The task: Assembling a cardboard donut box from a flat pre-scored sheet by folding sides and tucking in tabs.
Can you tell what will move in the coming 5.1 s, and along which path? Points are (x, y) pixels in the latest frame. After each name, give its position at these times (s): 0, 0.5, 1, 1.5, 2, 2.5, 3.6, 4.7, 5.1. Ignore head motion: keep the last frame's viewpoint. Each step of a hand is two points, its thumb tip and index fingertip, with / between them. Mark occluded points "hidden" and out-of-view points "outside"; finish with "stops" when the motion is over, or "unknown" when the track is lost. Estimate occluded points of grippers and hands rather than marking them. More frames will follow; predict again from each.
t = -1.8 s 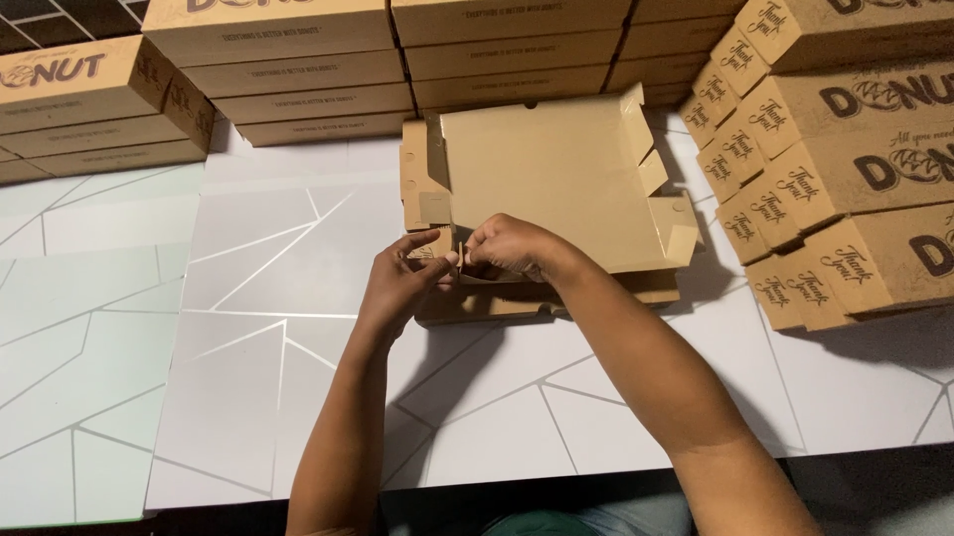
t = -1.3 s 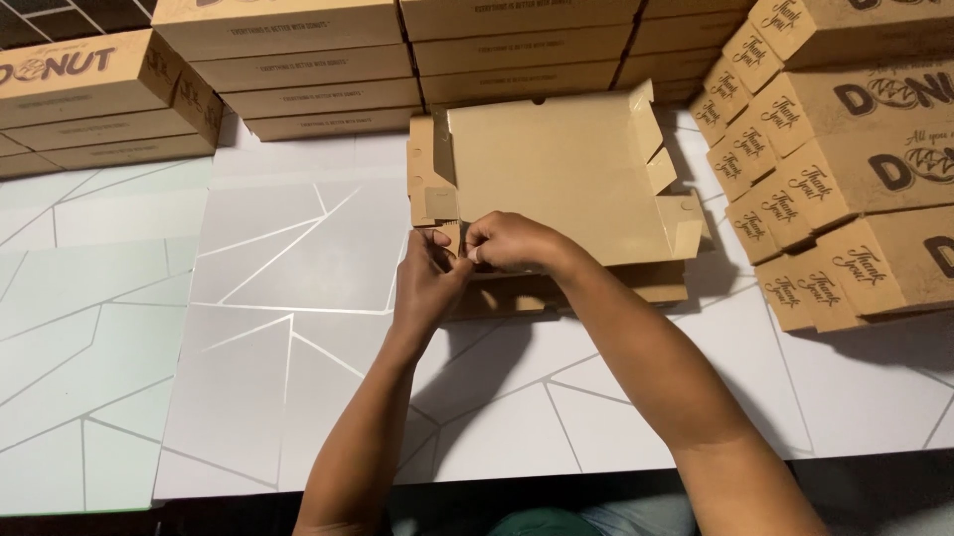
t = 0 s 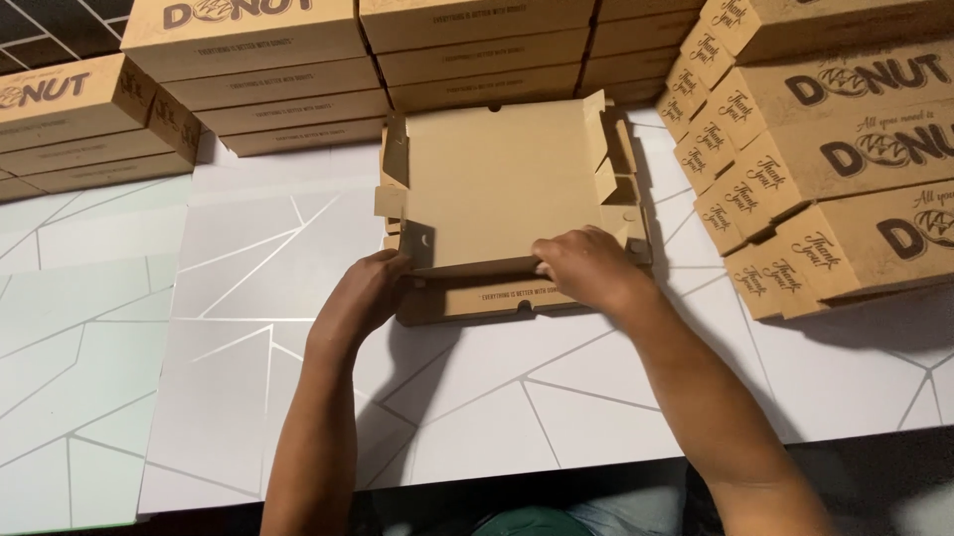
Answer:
left hand: (407, 286)/(414, 276) (490, 285)/(495, 272) (547, 267)/(557, 258) (570, 238)/(577, 212) (587, 228)/(597, 225) (594, 232)/(597, 226) (594, 228)/(595, 224) (397, 262)/(391, 245) (408, 264)/(396, 230)
right hand: (553, 261)/(532, 251) (587, 264)/(577, 264) (626, 263)/(609, 248) (618, 261)/(618, 196) (654, 238)/(640, 217) (635, 236)/(640, 209) (602, 238)/(614, 233) (616, 234)/(620, 239) (618, 229)/(624, 225)

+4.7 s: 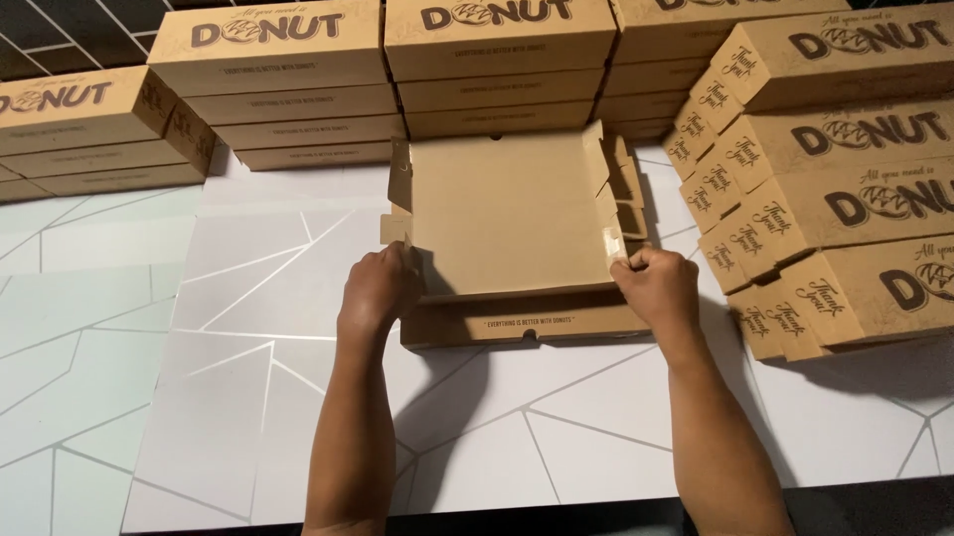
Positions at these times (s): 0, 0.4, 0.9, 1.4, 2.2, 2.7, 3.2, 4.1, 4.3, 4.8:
brown cardboard donut box: (507, 214) (505, 217) (521, 220) (531, 228) (541, 207) (533, 199) (532, 202) (540, 209) (549, 215) (546, 217)
left hand: (403, 282)/(398, 264) (416, 286)/(406, 251) (458, 291)/(441, 318) (414, 215)/(406, 224) (425, 217)/(426, 212) (449, 239)/(435, 226) (464, 247)/(446, 225) (451, 262)/(447, 233) (450, 257)/(448, 242) (445, 277)/(448, 238)
right hand: (621, 266)/(625, 271) (623, 261)/(630, 258) (645, 250)/(651, 243) (539, 310)/(512, 301) (550, 313)/(532, 280) (483, 315)/(462, 293) (482, 315)/(458, 294) (481, 294)/(479, 270) (474, 280)/(495, 293) (469, 272)/(484, 285)

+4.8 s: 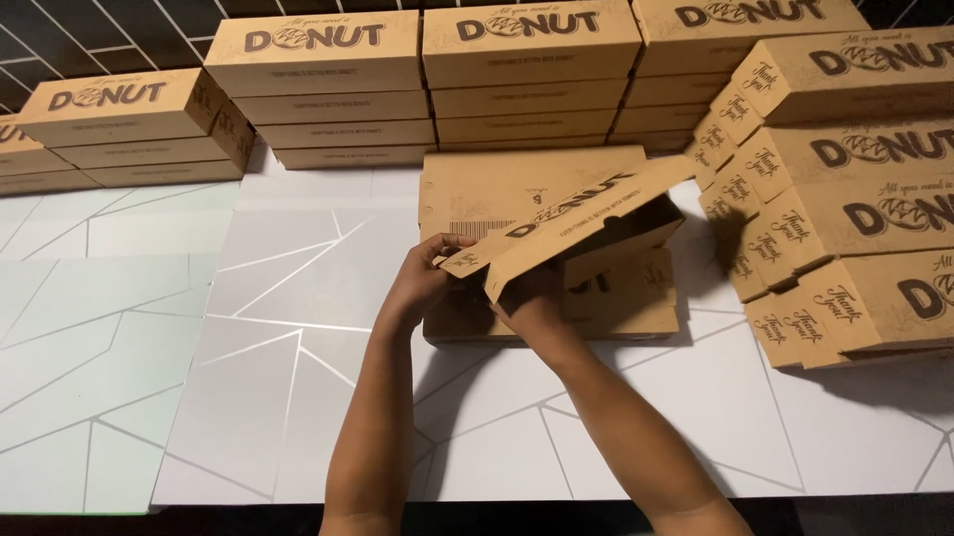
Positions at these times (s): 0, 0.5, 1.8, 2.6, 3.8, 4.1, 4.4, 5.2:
brown cardboard donut box: (569, 223) (566, 234) (568, 238) (554, 209) (555, 198) (551, 198) (544, 207) (521, 223)
left hand: (469, 279)/(473, 241) (468, 266)/(461, 237) (471, 262)/(456, 241) (457, 242)/(459, 253) (474, 273)/(471, 277) (459, 273)/(463, 272) (476, 315)/(475, 303) (545, 304)/(533, 301)
right hand: (493, 274)/(507, 287) (530, 296)/(541, 301) (493, 301)/(504, 289) (477, 290)/(479, 273) (500, 302)/(498, 304) (502, 317)/(505, 294) (524, 308)/(518, 300) (627, 268)/(640, 251)

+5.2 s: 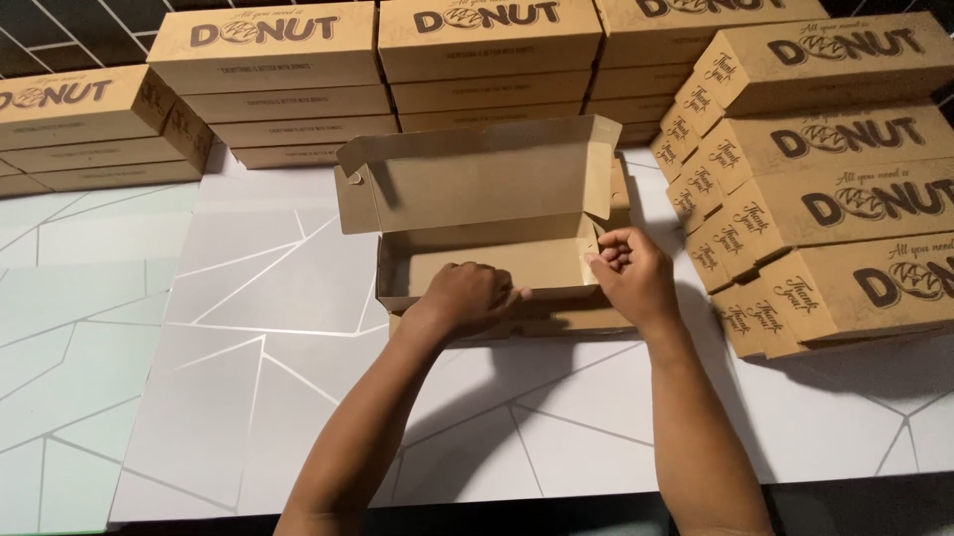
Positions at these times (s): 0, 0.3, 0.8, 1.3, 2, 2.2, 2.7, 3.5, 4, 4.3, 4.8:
brown cardboard donut box: (486, 217) (482, 214) (475, 211) (477, 216) (479, 231) (479, 232) (480, 229) (498, 233) (501, 226) (505, 210) (508, 216)
left hand: (512, 299)/(501, 297) (558, 260)/(557, 258) (585, 233)/(577, 215) (558, 209)/(556, 198) (579, 258)/(576, 234) (583, 262)/(576, 239) (569, 255)/(581, 239) (394, 275)/(386, 272) (393, 254)/(386, 256) (407, 246)/(402, 248) (411, 237)/(400, 254)
right hand: (593, 261)/(605, 243) (595, 258)/(604, 244) (600, 264)/(607, 249) (602, 263)/(604, 249) (588, 240)/(589, 243) (584, 237)/(589, 242) (583, 236)/(592, 248) (597, 258)/(604, 243) (597, 243)/(605, 238) (604, 224)/(619, 233) (610, 222)/(623, 243)

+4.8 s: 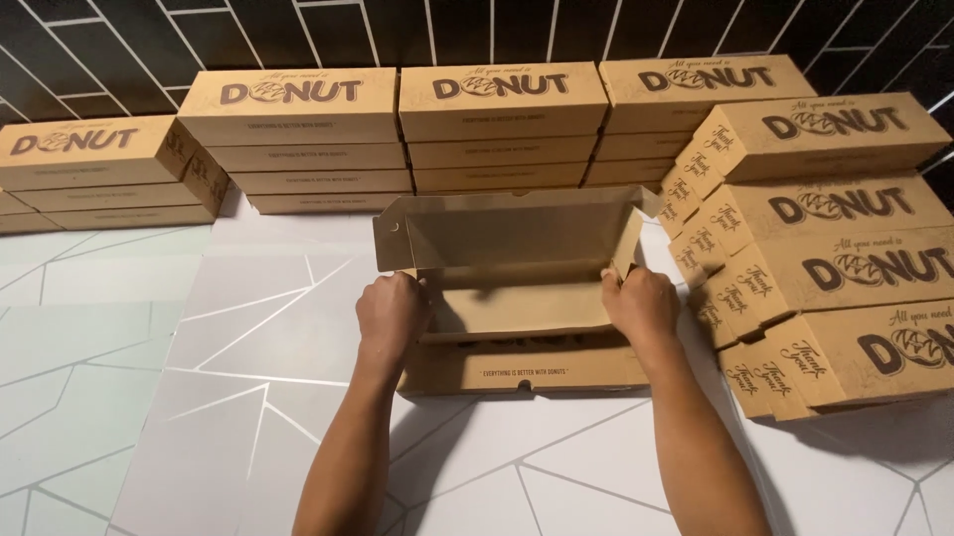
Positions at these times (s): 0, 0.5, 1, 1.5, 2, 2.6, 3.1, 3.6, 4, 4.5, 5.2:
brown cardboard donut box: (516, 268) (515, 263) (514, 264) (518, 264) (520, 260) (518, 303) (514, 299) (515, 297) (541, 293) (543, 272) (546, 284)
left hand: (420, 287)/(407, 303) (416, 278)/(414, 283) (426, 294)/(408, 287) (427, 319)/(412, 291) (391, 261)/(354, 249) (420, 315)/(425, 280) (466, 332)/(474, 270) (469, 332)/(457, 260) (486, 370)/(471, 283) (485, 372)/(478, 288) (461, 343)/(458, 341)
right hand: (615, 277)/(628, 297) (616, 269)/(627, 292) (607, 277)/(625, 295) (611, 314)/(626, 306) (631, 264)/(636, 269) (650, 296)/(623, 275) (518, 338)/(512, 280) (552, 340)/(542, 254) (600, 305)/(604, 263) (526, 326)/(593, 296) (469, 346)/(485, 334)

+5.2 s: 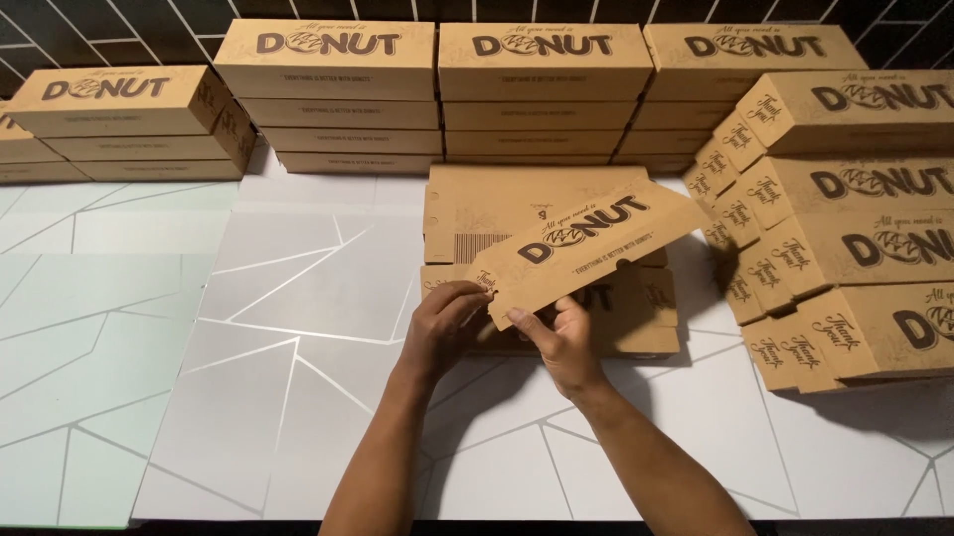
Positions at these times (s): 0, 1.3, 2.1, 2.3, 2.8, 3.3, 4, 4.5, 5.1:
brown cardboard donut box: (581, 250) (594, 247) (595, 248) (595, 248) (598, 246) (582, 256) (555, 261) (547, 249) (553, 250)
left hand: (492, 306)/(490, 303) (489, 302)/(497, 294) (499, 301)/(497, 296) (496, 302)/(497, 302) (503, 303)/(503, 311) (487, 289)/(483, 281) (453, 278)/(467, 250) (441, 256)/(454, 231) (444, 244)/(450, 205)
right hand: (503, 307)/(518, 297) (523, 298)/(525, 321) (522, 298)/(518, 319) (521, 300)/(517, 320) (524, 298)/(523, 314) (517, 313)/(516, 304) (575, 271)/(547, 244) (651, 268)/(629, 251) (660, 272)/(634, 256)

